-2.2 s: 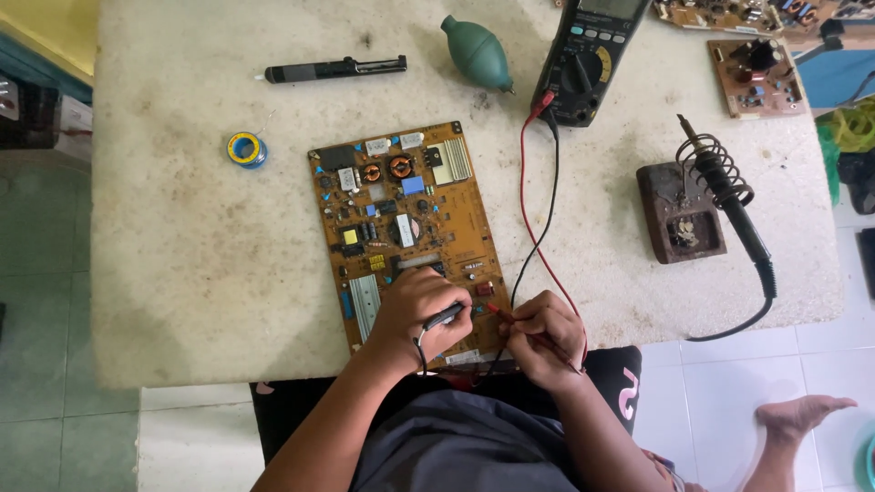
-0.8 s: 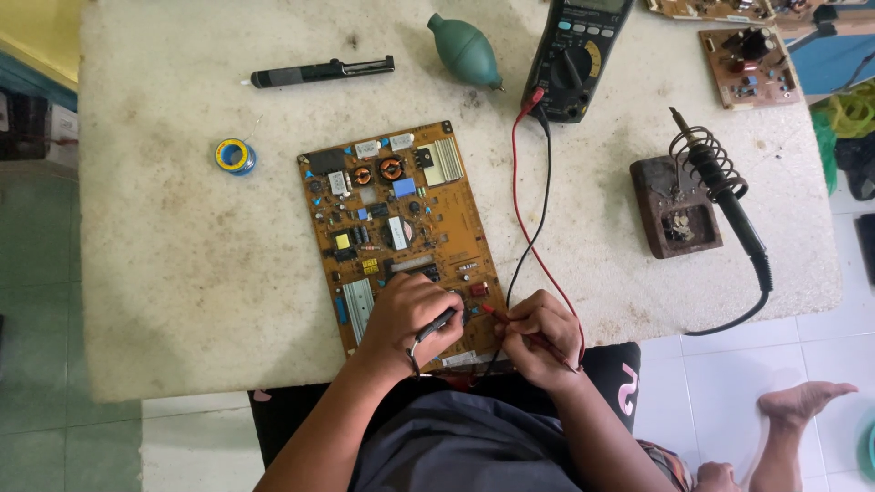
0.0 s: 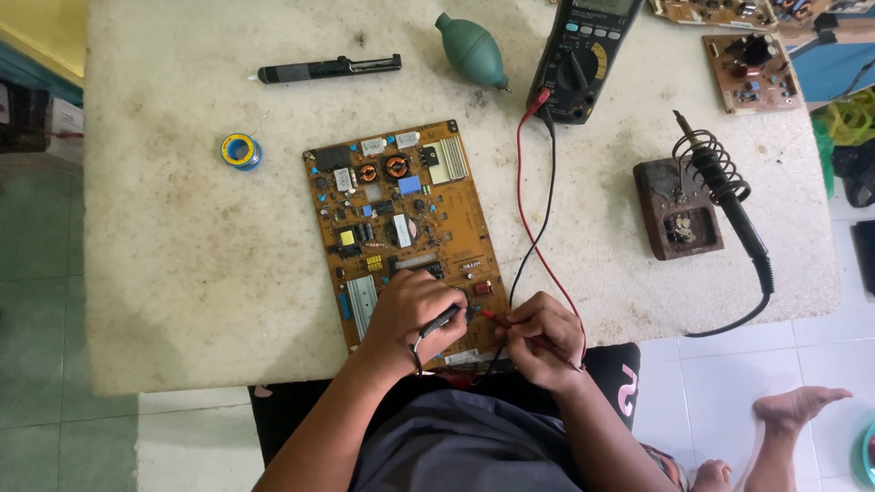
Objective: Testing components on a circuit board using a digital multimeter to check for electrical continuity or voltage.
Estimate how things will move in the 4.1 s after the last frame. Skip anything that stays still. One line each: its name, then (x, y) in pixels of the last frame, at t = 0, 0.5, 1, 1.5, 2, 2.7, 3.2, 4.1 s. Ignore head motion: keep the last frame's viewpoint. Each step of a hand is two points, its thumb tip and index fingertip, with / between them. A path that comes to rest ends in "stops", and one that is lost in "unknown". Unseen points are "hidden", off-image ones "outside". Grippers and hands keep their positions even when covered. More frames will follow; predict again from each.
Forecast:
black multimeter probe: (440, 320) (440, 320) (440, 321) (440, 321) (441, 334) (440, 345) (445, 343) (442, 333)
red multimeter probe: (511, 327) (512, 327) (512, 327) (512, 327) (513, 327) (514, 327) (537, 321) (529, 322)
left hand: (456, 308)/(461, 307) (456, 308)/(461, 308) (458, 308)/(462, 308) (457, 308)/(461, 307) (464, 322)/(468, 323) (464, 319)/(469, 325) (463, 321)/(467, 325) (466, 315)/(473, 317)
right hand: (508, 330)/(517, 337) (507, 329)/(514, 337) (507, 328)/(515, 337) (506, 330)/(515, 337) (505, 328)/(516, 337) (507, 329)/(516, 336) (533, 321)/(544, 328) (526, 323)/(531, 332)

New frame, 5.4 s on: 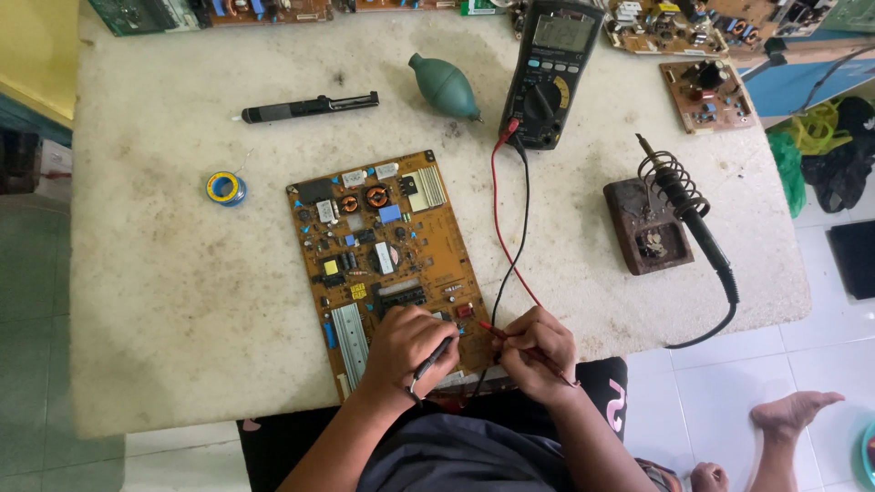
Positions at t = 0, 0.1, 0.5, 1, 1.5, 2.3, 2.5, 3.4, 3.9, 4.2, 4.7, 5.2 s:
red multimeter probe: (510, 339) (510, 340) (509, 337) (511, 339) (511, 339) (510, 340) (510, 338) (510, 338) (511, 339) (525, 357) stops
right hand: (510, 341)/(520, 354) (510, 341)/(522, 354) (510, 340)/(521, 354) (509, 341)/(522, 353) (507, 341)/(523, 354) (510, 340)/(523, 354) (510, 341)/(521, 355) (506, 340)/(519, 354) (510, 339)/(520, 351) (523, 352)/(537, 374) stops

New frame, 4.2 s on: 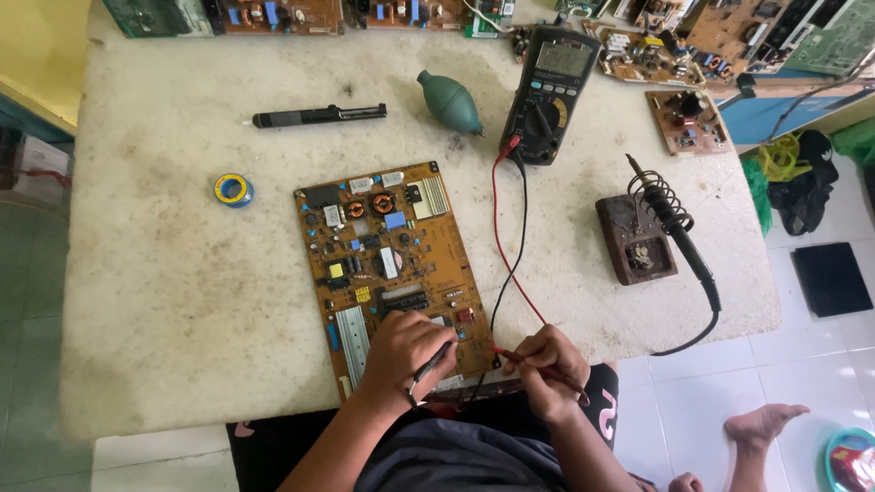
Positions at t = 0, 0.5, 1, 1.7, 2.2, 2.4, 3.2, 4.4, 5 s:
black multimeter probe: (433, 361) (431, 363) (431, 362) (456, 398) (460, 396) stops
left hand: (454, 341)/(455, 341) (451, 342)/(453, 343) (451, 343)/(454, 341) (485, 380)/(486, 372) (482, 373)/(484, 374) stops

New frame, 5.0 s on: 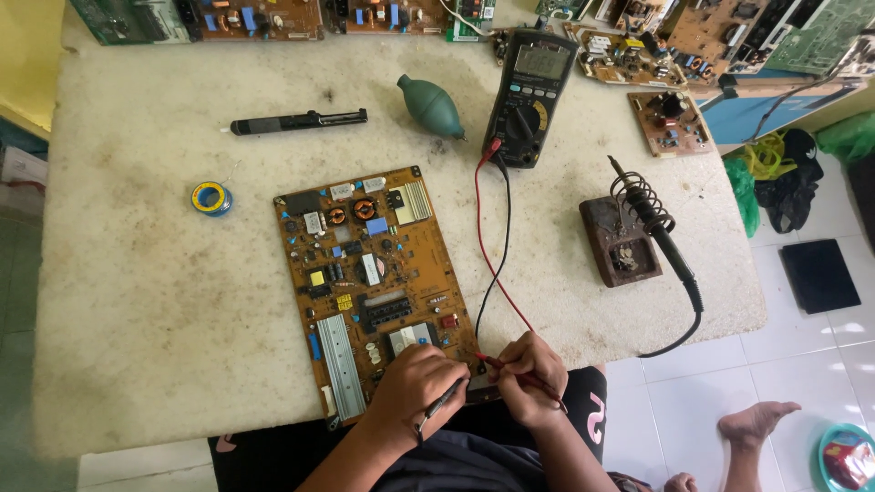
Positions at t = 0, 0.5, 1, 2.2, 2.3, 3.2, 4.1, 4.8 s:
black multimeter probe: (444, 398) (446, 397) (385, 405) (234, 353) (234, 354) (242, 343) stops
red multimeter probe: (510, 368) (510, 368) (507, 368) (535, 335) (534, 333) (563, 283) (551, 280) (548, 279)
left hand: (467, 377)/(469, 377) (465, 377)/(465, 384) (419, 381)/(415, 381) (266, 337)/(258, 333) (267, 338)/(259, 334) (265, 326)/(260, 321) stops
right hand: (509, 367)/(519, 381) (509, 366)/(517, 380) (507, 362)/(517, 381) (549, 340)/(551, 330) (548, 338)/(550, 328) (570, 287)/(585, 295) (559, 286)/(559, 285) (554, 289)/(556, 290)

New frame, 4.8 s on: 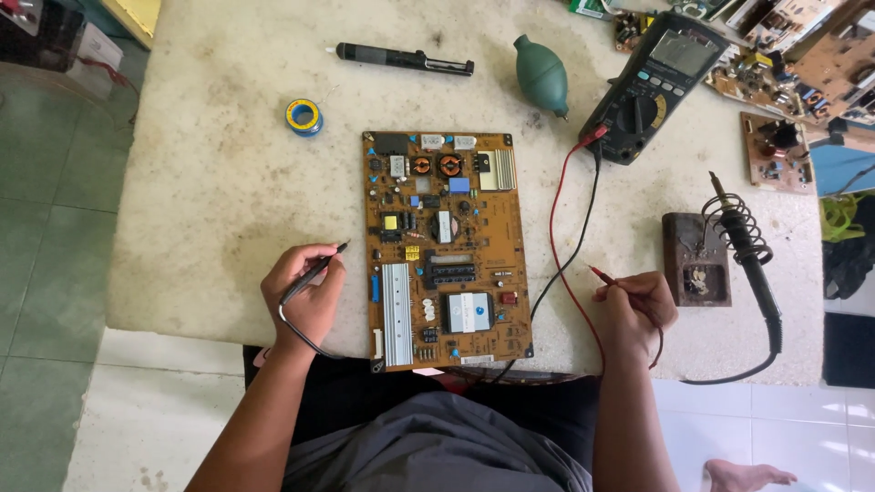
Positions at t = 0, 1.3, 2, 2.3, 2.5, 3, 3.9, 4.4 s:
black multimeter probe: (313, 272) (316, 271) (449, 293) (449, 291) stops
red multimeter probe: (612, 283) (572, 254) (554, 293) stops
left hand: (336, 257)/(335, 252) (335, 260)/(334, 256) (471, 288)/(478, 285) stops
right hand: (616, 294)/(619, 296) (576, 258)/(587, 254) (550, 295)/(562, 302) stops

